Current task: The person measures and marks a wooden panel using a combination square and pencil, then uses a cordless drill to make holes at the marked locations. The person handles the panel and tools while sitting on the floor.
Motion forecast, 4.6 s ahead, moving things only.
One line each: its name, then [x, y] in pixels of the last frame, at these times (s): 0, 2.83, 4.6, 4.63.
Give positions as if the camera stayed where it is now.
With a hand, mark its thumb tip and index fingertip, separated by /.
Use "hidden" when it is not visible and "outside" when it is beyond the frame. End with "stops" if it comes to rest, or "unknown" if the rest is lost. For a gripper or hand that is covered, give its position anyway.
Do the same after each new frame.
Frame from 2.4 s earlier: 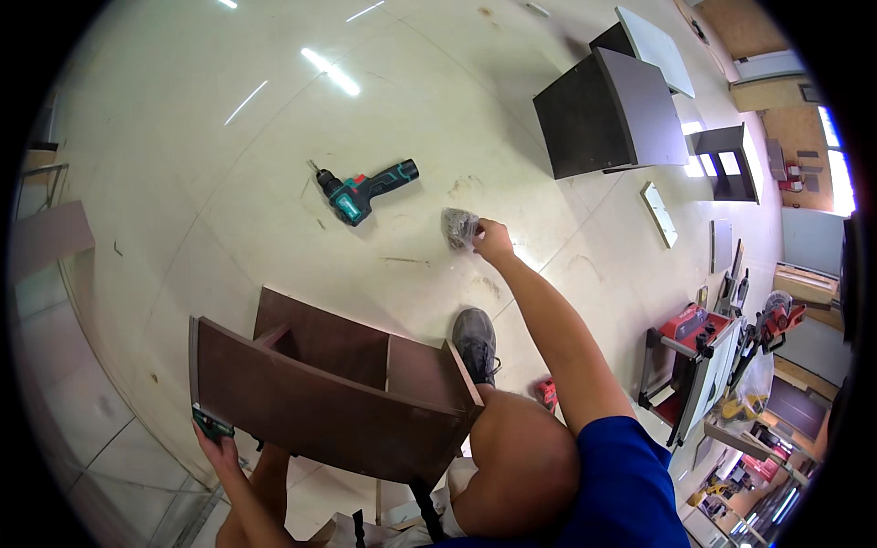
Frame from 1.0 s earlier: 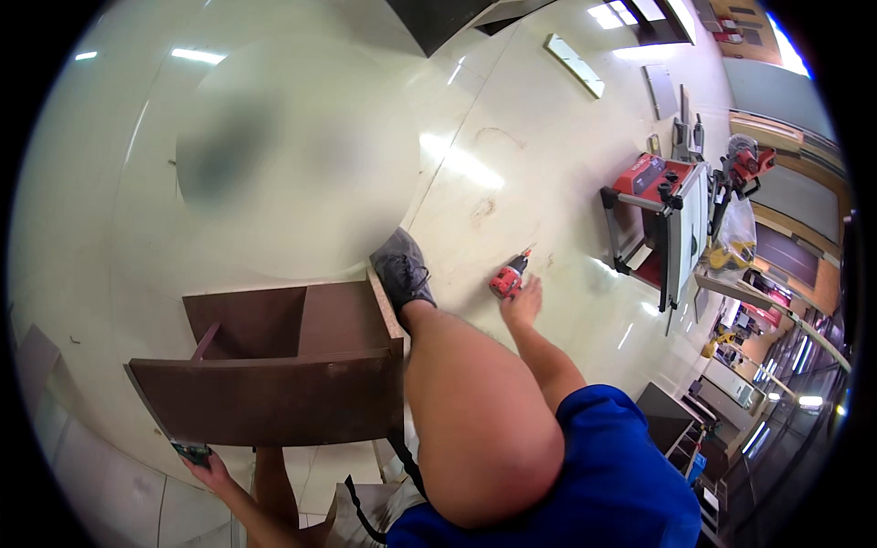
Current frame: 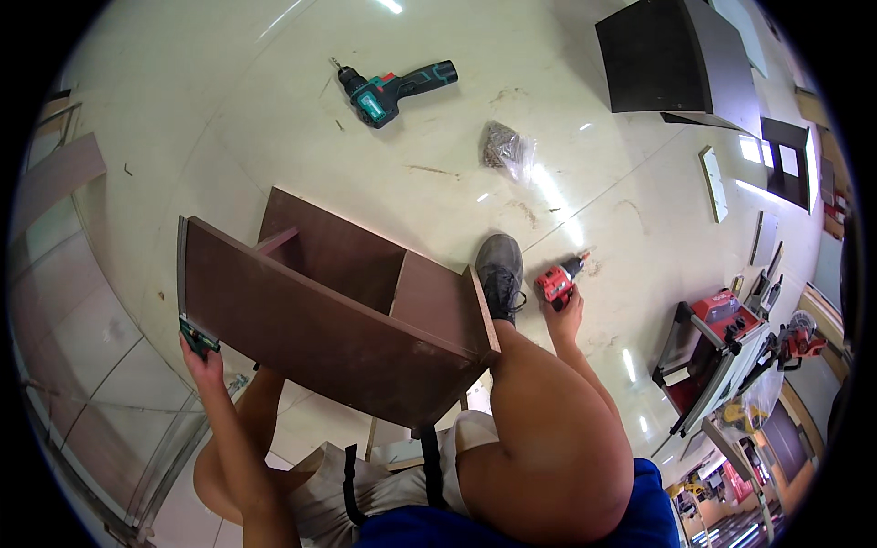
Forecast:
green combination square with steel ruler: [185, 312] [196, 271] hidden hidden
left hand: [179, 333]/[187, 321] [187, 295]/[194, 285] [731, 506]/[714, 511] [735, 507]/[720, 511]

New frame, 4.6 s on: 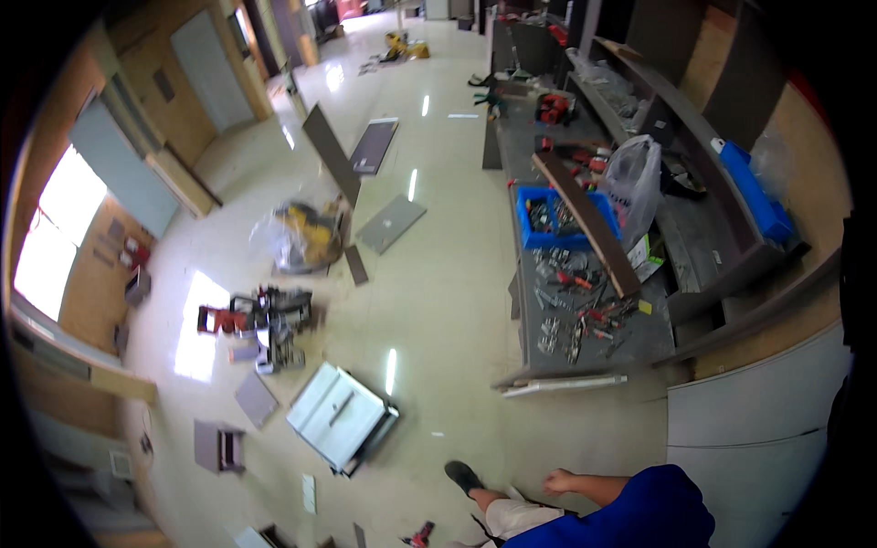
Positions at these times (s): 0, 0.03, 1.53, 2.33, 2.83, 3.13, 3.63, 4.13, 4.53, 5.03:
green combination square with steel ruler: hidden hidden [358, 154] [456, 122] [431, 251] [449, 307] [568, 473] outside outside outside
blue and red pencil: hidden hidden [530, 127] [481, 67] [275, 275] [260, 375] [346, 501] outside outside outside
left hand: [374, 518]/[388, 515] [367, 509]/[381, 506] [343, 147]/[348, 155] [454, 105]/[452, 108] [458, 228]/[454, 227] [478, 287]/[471, 287] [597, 440]/[589, 440] outside outside outside
right hand: [542, 485]/[542, 486] [531, 477]/[530, 477] [533, 128]/[534, 128] [475, 67]/[475, 71] [271, 266]/[265, 275] [252, 369]/[250, 372] [335, 508]/[340, 501] [361, 484]/[364, 477] outside outside

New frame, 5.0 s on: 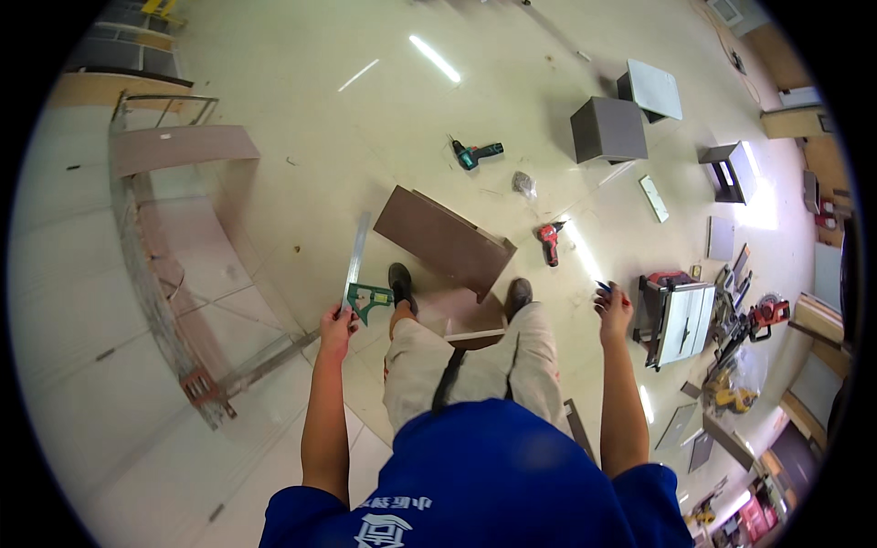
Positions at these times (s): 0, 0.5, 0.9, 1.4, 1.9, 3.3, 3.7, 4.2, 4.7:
green combination square with steel ruler: [354, 278] [364, 230] [368, 224] [373, 223] [379, 225] stops
blue and red pencil: [607, 289] [500, 244] [494, 214] [499, 246] [425, 188] [411, 184] stops
left hand: [349, 308]/[351, 304] [345, 243]/[349, 243] [353, 239]/[355, 238] [362, 243]/[363, 240] [365, 243]/[367, 241] [375, 236]/[377, 234] stops
right hand: [614, 288]/[606, 287] [505, 242]/[500, 243] [502, 211]/[493, 212] [500, 244]/[497, 242] [418, 200]/[418, 191] [401, 184]/[408, 189] [400, 186]/[404, 189] stops

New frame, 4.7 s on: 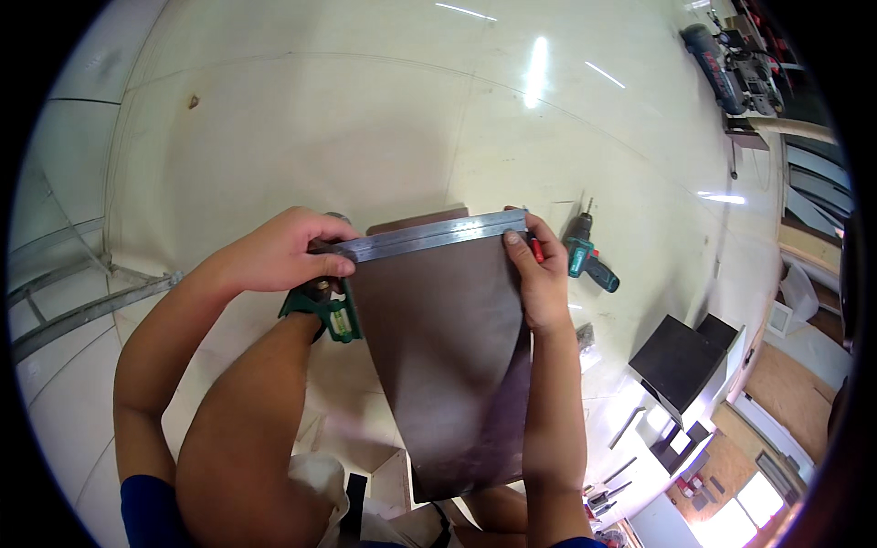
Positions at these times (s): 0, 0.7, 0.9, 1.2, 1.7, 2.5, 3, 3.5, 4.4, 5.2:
green combination square with steel ruler: [393, 245] [409, 240] [409, 241] [411, 240] [410, 239] [412, 238] [411, 239] [411, 239] [411, 238] [383, 267]
blue and red pencil: [533, 238] [564, 282] [504, 288] [499, 288] [501, 287] [502, 288] [501, 288] [500, 289] [529, 289] [510, 328]
left hand: [350, 269]/[362, 258] [369, 260]/[377, 254] [375, 261]/[378, 255] [375, 259]/[379, 255] [375, 261]/[379, 256] [376, 260]/[380, 255] [376, 260]/[381, 255] [375, 261]/[379, 255] [369, 261]/[379, 256] [390, 308]/[380, 291]
right hand: [509, 233]/[509, 213] [599, 288]/[566, 240] [492, 274]/[496, 266] [479, 269]/[495, 276] [481, 267]/[497, 276] [485, 266]/[500, 279] [483, 267]/[499, 281] [481, 268]/[498, 282] [518, 273]/[526, 273] [462, 350]/[488, 305]

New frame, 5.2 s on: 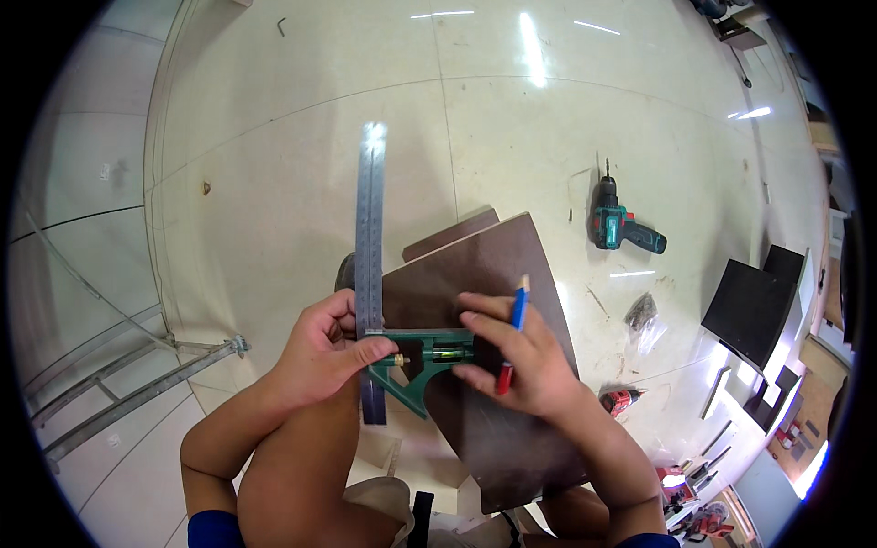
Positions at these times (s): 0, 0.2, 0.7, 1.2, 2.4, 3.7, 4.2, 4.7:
green combination square with steel ruler: [371, 301] [372, 232] [489, 251] [477, 266] [465, 257] stops
blue and red pencil: [514, 333] [551, 331] [569, 244] [539, 308] [528, 310] [536, 303] stops
left hand: [385, 338]/[376, 324] [344, 300]/[346, 277] [455, 237]/[457, 216] [486, 230]/[495, 188] [416, 256]/[403, 261] [411, 263]/[401, 264] [412, 264]/[403, 265] [414, 262]/[412, 255]
right hand: [472, 364]/[477, 316] [490, 359]/[511, 310] [514, 292]/[531, 283] [491, 315]/[502, 291] [496, 312]/[493, 292] stops

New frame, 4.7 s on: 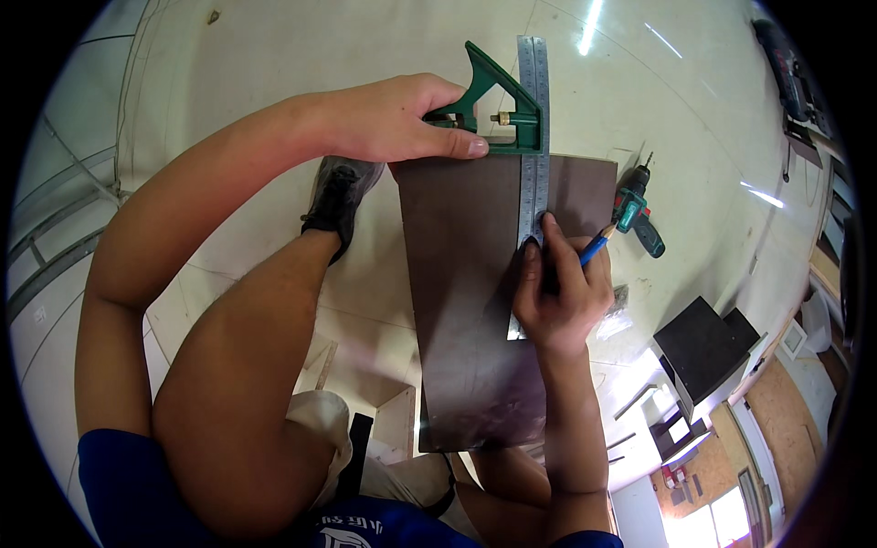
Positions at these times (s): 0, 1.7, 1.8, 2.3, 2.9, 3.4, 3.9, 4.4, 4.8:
blue and red pencil: [591, 252] [537, 229] [536, 230] [535, 242] [561, 229] [566, 224] [564, 223] [571, 218] [601, 229]
left hand: [483, 150]/[467, 143] [466, 179]/[432, 157] [467, 179]/[433, 156] [470, 174]/[440, 157] [467, 174]/[430, 157] [467, 177]/[430, 158] [520, 168]/[497, 156] stops
right hand: [536, 250]/[550, 218] [519, 201]/[534, 204] [518, 200]/[535, 204] [518, 215]/[534, 223] [527, 210]/[529, 177] [533, 212]/[546, 214] [532, 214]/[547, 215] [547, 203]/[550, 198] [576, 258]/[648, 161]

